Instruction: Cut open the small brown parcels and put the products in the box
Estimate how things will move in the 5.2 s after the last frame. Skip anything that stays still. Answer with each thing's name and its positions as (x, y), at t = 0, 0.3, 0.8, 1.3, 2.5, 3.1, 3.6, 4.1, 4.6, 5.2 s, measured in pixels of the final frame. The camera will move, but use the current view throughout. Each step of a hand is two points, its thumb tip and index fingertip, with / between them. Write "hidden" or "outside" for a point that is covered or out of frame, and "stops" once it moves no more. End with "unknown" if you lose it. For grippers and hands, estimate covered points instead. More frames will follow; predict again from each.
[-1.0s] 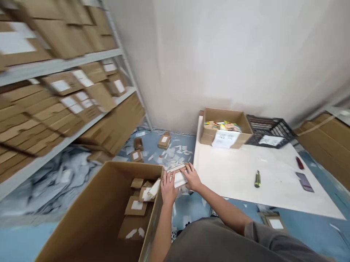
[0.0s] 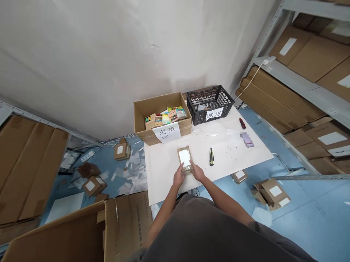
small brown taped parcel with white label: (185, 159) (187, 156) (189, 157) (191, 153) (194, 148) (195, 156) stops
black and yellow utility knife: (211, 156) (211, 156) (211, 156) (211, 156) (211, 156) (211, 156) (209, 157) (198, 147) (196, 152) (199, 160)
left hand: (184, 172)/(183, 163) (184, 158)/(182, 150) (188, 167)/(185, 156) unknown
right hand: (192, 171)/(190, 160) (192, 153)/(189, 148) (194, 167)/(193, 154) (196, 153)/(194, 146) (202, 155)/(198, 146) (200, 154)/(197, 147) (210, 160)/(212, 157) (201, 150)/(200, 144) (197, 154)/(194, 148) (195, 166)/(197, 159)

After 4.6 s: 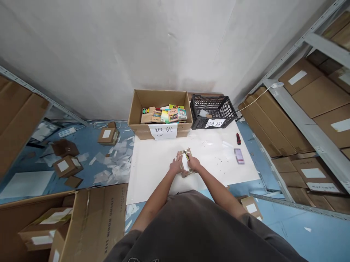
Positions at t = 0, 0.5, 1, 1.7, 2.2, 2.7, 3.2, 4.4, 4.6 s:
small brown taped parcel with white label: (185, 162) (187, 162) (187, 162) (183, 159) (180, 163) (178, 166) (179, 166) stops
black and yellow utility knife: (188, 158) (189, 167) (199, 176) (195, 158) (191, 154) (195, 163) (193, 168) (200, 176) (202, 173)
left hand: (186, 173)/(183, 155) (185, 172)/(183, 155) (185, 173)/(183, 155) (184, 171)/(187, 167) (185, 174)/(187, 167) (184, 177)/(185, 169) (184, 178)/(185, 166) (185, 170)/(184, 163) (183, 167)/(182, 156)
right hand: (189, 162)/(187, 154) (185, 173)/(188, 166) (198, 180)/(196, 172) (190, 165)/(197, 155) (188, 164)/(191, 151) (195, 164)/(195, 165) (194, 171)/(194, 169) (199, 176)/(200, 179) (202, 173)/(203, 175)

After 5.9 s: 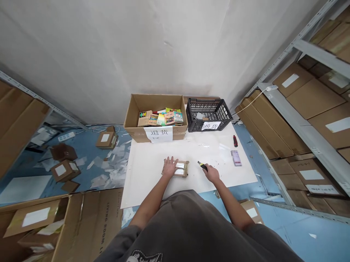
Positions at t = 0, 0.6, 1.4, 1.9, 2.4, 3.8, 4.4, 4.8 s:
black and yellow utility knife: (203, 167) (192, 174) (202, 164) (189, 154) (194, 169) (191, 175) (192, 179) (191, 176)
left hand: (178, 167)/(177, 160) (177, 169)/(179, 159) (179, 166)/(178, 159) (180, 172)/(175, 164) (179, 175)/(183, 171) (179, 178)/(180, 169) (179, 178)/(179, 172) (179, 178)/(178, 172)
right hand: (203, 170)/(204, 168) (193, 176)/(193, 173) (200, 166)/(202, 165) (184, 157)/(189, 155) (188, 171)/(193, 169) (189, 175)/(192, 178) stops

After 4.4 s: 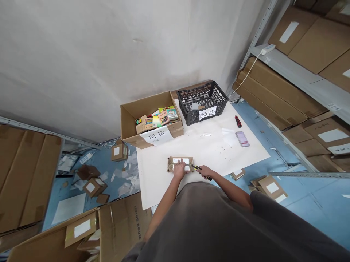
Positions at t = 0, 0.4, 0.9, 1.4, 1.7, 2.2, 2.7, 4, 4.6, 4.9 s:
small brown taped parcel with white label: (180, 164) (179, 163) (180, 163) (180, 164) (180, 164) (182, 164) (182, 164) (182, 164) (188, 162) (182, 164)
black and yellow utility knife: (200, 170) (198, 168) (203, 171) (199, 170) (201, 171) (202, 172) (197, 169) (198, 159) (197, 165) (197, 165)
left hand: (187, 172)/(186, 166) (187, 172)/(185, 166) (187, 172)/(186, 166) (187, 173)/(186, 167) (187, 171)/(187, 167) (184, 164)/(182, 156) (183, 164)/(186, 157) (185, 163)/(183, 157) (185, 165)/(182, 161) (178, 168)/(177, 168)
right hand: (195, 169)/(198, 171) (196, 169)/(199, 171) (200, 172)/(204, 174) (197, 171)/(199, 172) (198, 170)/(200, 172) (200, 170)/(202, 173) (197, 169)/(198, 171) (191, 161)/(196, 159) (193, 166)/(191, 164) (193, 163)/(191, 162)

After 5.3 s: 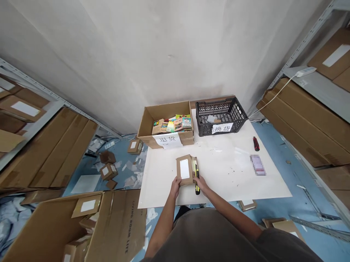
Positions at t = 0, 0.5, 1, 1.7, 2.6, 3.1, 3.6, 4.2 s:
black and yellow utility knife: (197, 179) (190, 177) (183, 164) (187, 181) (191, 191) (197, 177) (196, 168) (196, 169)
left hand: (181, 176)/(182, 175) (180, 178)/(176, 165) (180, 179)/(179, 164) (180, 179)/(179, 163) (181, 180)/(180, 163) (184, 180)/(176, 170) (186, 182)/(186, 172) (185, 181)/(186, 174)
right hand: (193, 178)/(191, 174) (187, 174)/(186, 172) (180, 165)/(182, 164) (179, 181)/(184, 178) (189, 189)/(188, 186) (190, 176)/(197, 173) (189, 170)/(194, 164) (187, 169)/(192, 170)

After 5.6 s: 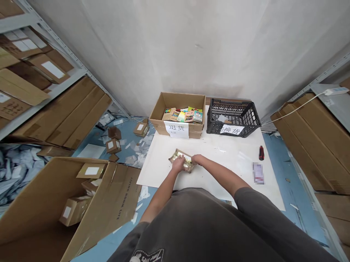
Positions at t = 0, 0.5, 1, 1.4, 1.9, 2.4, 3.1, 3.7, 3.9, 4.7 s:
small brown taped parcel with white label: (182, 160) (183, 161) (184, 161) (185, 163) (184, 163) (185, 163) (186, 163) (189, 164) stops
black and yellow utility knife: hidden (202, 170) (198, 179) (205, 175) (195, 162) (204, 165) (206, 166) (211, 162) (203, 170) (199, 161)
left hand: (184, 172)/(185, 157) (186, 172)/(186, 163) (188, 170)/(185, 157) (188, 171)/(187, 164) (187, 173)/(187, 166) (189, 168)/(188, 162) (189, 164)/(190, 156) (190, 160)/(188, 156) (189, 159)/(184, 160) (187, 176)/(194, 170)
right hand: (189, 163)/(190, 160) (197, 166)/(198, 168) (191, 173)/(193, 176) (201, 169)/(201, 173) (193, 165)/(195, 164) (203, 166)/(204, 167) (200, 168)/(199, 165) (208, 161)/(209, 162) (197, 164)/(201, 166) (194, 163)/(199, 161)

